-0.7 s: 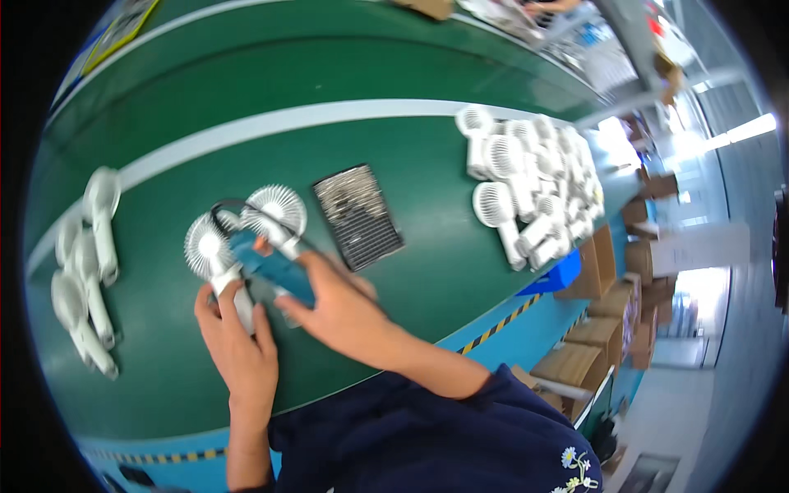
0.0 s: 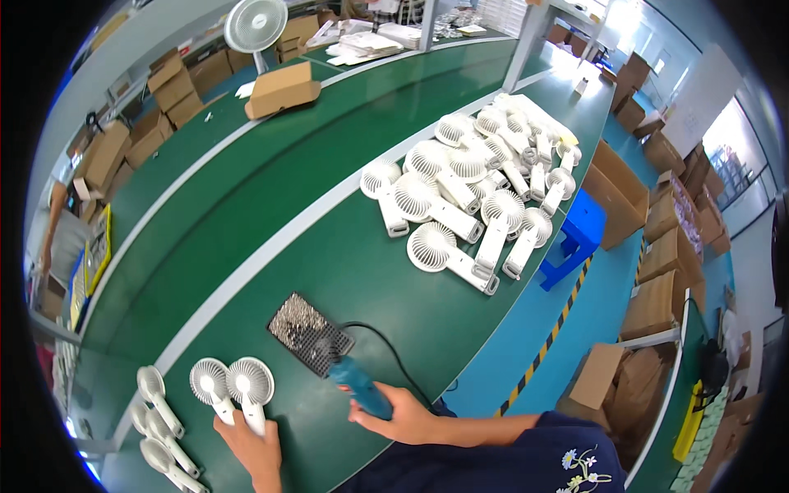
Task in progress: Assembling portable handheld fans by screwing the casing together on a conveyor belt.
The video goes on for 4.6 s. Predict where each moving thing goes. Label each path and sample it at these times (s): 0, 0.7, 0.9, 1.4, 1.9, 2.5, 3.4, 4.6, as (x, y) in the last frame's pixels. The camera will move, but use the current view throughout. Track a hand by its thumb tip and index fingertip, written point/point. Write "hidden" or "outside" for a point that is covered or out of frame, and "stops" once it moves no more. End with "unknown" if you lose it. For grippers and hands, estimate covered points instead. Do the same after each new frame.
teal electric screwdriver: (360, 386) (479, 321) (477, 323) (488, 325) (486, 322) (484, 331) stops
pair of white handheld fans: (234, 389) (530, 167) (525, 185) stops
left hand: (266, 427)/(241, 417) (510, 192)/(509, 172) (509, 205)/(506, 185) (505, 205)/(500, 189) (466, 183)/(469, 160) (439, 125)/(424, 102) (443, 123)/(422, 126) (430, 122)/(411, 127)
right hand: (355, 418)/(349, 395) (450, 336)/(450, 328) (449, 338)/(449, 328) (457, 337)/(455, 328) (459, 336)/(459, 326) (455, 346)/(456, 336) stops

